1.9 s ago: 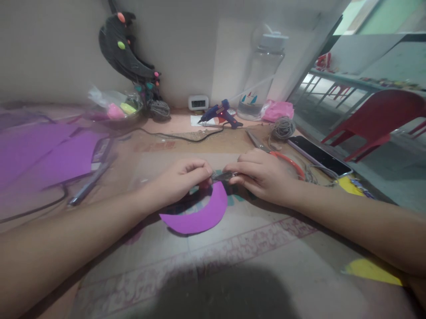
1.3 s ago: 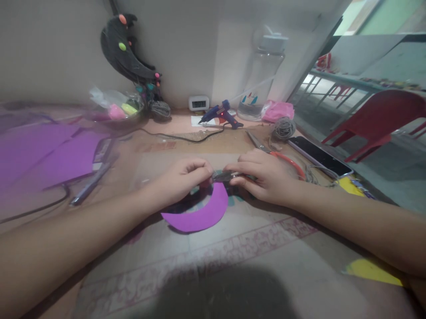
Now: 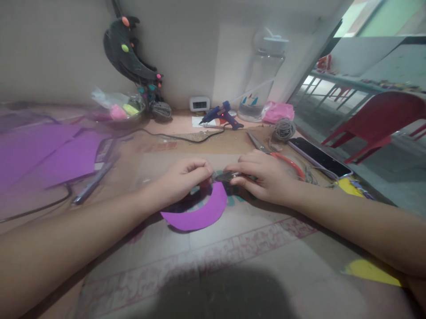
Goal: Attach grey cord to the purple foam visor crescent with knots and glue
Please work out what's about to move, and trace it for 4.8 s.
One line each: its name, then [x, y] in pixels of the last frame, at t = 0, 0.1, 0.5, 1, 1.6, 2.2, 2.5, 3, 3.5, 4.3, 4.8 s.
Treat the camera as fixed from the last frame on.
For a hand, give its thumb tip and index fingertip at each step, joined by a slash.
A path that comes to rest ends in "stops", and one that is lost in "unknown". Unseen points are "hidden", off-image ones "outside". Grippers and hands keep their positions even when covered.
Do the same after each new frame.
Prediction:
purple foam crescent: [208, 214] [208, 214] [206, 217] [212, 219] [229, 209] [232, 207] [233, 200] [233, 171] [224, 144] [239, 153] [246, 160]
pink thread snips: [228, 176] [228, 176] [227, 178] [229, 176] [244, 167] [227, 159] [231, 161] stops
grey cord: [215, 177] [215, 177] [215, 179] [217, 178] [221, 175] [223, 175] [222, 169] [216, 162] [218, 160] [259, 237] [256, 238]
left hand: [213, 170]/[207, 186] [212, 170]/[207, 185] [213, 171]/[207, 187] [213, 171]/[208, 186] [218, 170]/[209, 187] [219, 171]/[212, 190] [217, 165]/[213, 182] [208, 154]/[209, 161] [200, 144]/[198, 164] [214, 157]/[207, 173] [214, 159]/[210, 178]
right hand: [232, 182]/[225, 173] [231, 182]/[225, 173] [230, 184]/[224, 174] [232, 184]/[225, 172] [234, 169]/[235, 163] [233, 160]/[229, 144] [235, 170]/[230, 170] [241, 178]/[242, 180] [238, 171]/[235, 166] [277, 156]/[261, 158] [268, 132]/[255, 130]

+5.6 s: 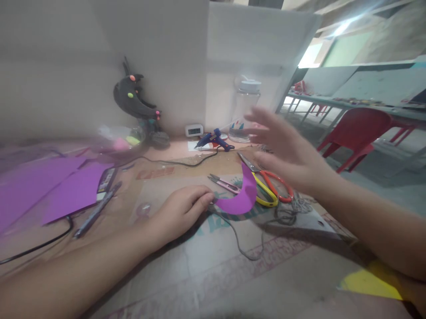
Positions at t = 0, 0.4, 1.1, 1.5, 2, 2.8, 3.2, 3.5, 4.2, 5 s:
purple foam crescent: [245, 198] [243, 195] [241, 195] [241, 196] [225, 176] [228, 169] [226, 177] stops
blue hot glue gun: [213, 139] [213, 139] [213, 139] [216, 135] [267, 136] [250, 185] [246, 194] stops
left hand: [213, 196]/[208, 210] [212, 192]/[209, 205] [209, 186]/[206, 202] [209, 186]/[206, 203] [199, 173]/[197, 191] [200, 175]/[198, 186] stops
right hand: [256, 155]/[248, 112] [248, 151]/[239, 136] [220, 150]/[220, 140] [218, 146]/[220, 140] [250, 151]/[248, 148] [238, 196]/[238, 190] [233, 205]/[243, 200] [232, 202]/[245, 199] [233, 201]/[245, 201] [235, 200]/[246, 199]

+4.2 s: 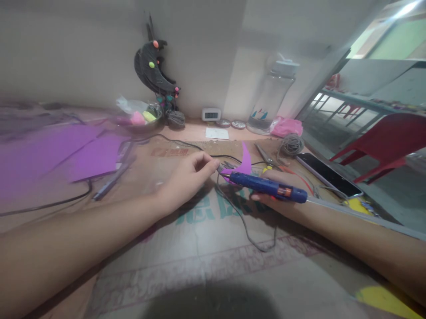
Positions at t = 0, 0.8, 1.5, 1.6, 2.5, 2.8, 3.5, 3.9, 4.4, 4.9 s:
purple foam crescent: [245, 166] [246, 165] [248, 167] [248, 167] [247, 179] [250, 185] [246, 168] [241, 158] [256, 170] [248, 187]
blue hot glue gun: [268, 187] [271, 185] [268, 190] [269, 188] [284, 151] [268, 121] [234, 123] [238, 123] stops
grey cord: [260, 250] [261, 250] [262, 250] [262, 250] [261, 250] [263, 251] [261, 248] [257, 239] [245, 211] [243, 166]
left hand: [220, 161]/[215, 170] [220, 162]/[215, 172] [221, 163]/[216, 173] [221, 163]/[216, 173] [222, 163]/[217, 176] [224, 167]/[218, 179] [217, 157]/[212, 169] [211, 151]/[207, 166] [224, 170]/[219, 179] [224, 168]/[216, 181]
right hand: [249, 192]/[261, 194] [251, 191]/[261, 192] [249, 197]/[261, 194] [250, 195]/[261, 193] [273, 157]/[268, 158] [258, 131]/[256, 135] [242, 129]/[243, 127] [244, 167]/[239, 175] [242, 235]/[215, 196] unknown

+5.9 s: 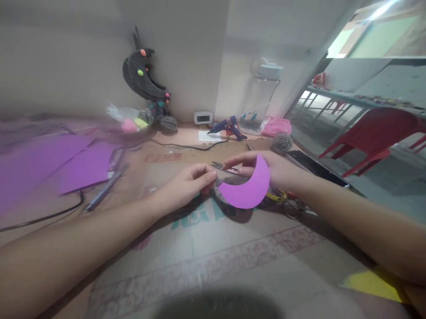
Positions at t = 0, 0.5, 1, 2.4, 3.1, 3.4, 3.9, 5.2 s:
purple foam crescent: [254, 192] [255, 196] [256, 196] [243, 159] [244, 165] [247, 169] [252, 178] [248, 168]
left hand: [219, 174]/[212, 186] [219, 176]/[213, 187] [220, 178]/[214, 190] [221, 175]/[220, 180] [221, 175]/[215, 186] [223, 180]/[218, 190] [225, 187]/[222, 196] [224, 182]/[224, 188]
right hand: [235, 174]/[226, 166] [226, 185]/[225, 183] [226, 183]/[229, 185] [235, 170]/[238, 184] [231, 183]/[223, 161] [230, 185]/[225, 181] [225, 179]/[225, 182] [228, 183]/[224, 170]

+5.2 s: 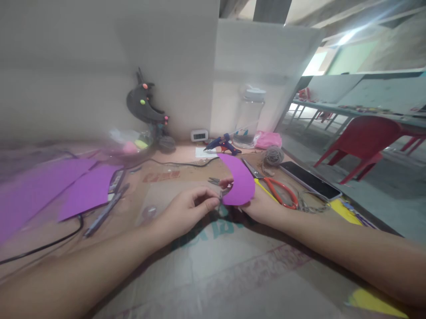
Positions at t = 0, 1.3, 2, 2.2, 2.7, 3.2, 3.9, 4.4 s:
purple foam crescent: [242, 184] [235, 187] [219, 224] [219, 224] [215, 222] [216, 220] [217, 220] [219, 222]
grey cord: [222, 197] [218, 193] [217, 194] [213, 195] [219, 195] [228, 190] [245, 229] [245, 228]
left hand: [220, 199]/[220, 205] [213, 188]/[207, 203] [210, 187]/[206, 196] [209, 185]/[205, 194] [207, 184]/[202, 193] [207, 183]/[203, 193] [207, 184]/[204, 194] [210, 185]/[205, 196]
right hand: [225, 200]/[220, 187] [228, 197]/[223, 197] [231, 201]/[228, 198] [230, 195]/[222, 176] [233, 199]/[231, 206] [254, 184]/[264, 194] [257, 183]/[257, 185] [251, 175]/[246, 170]

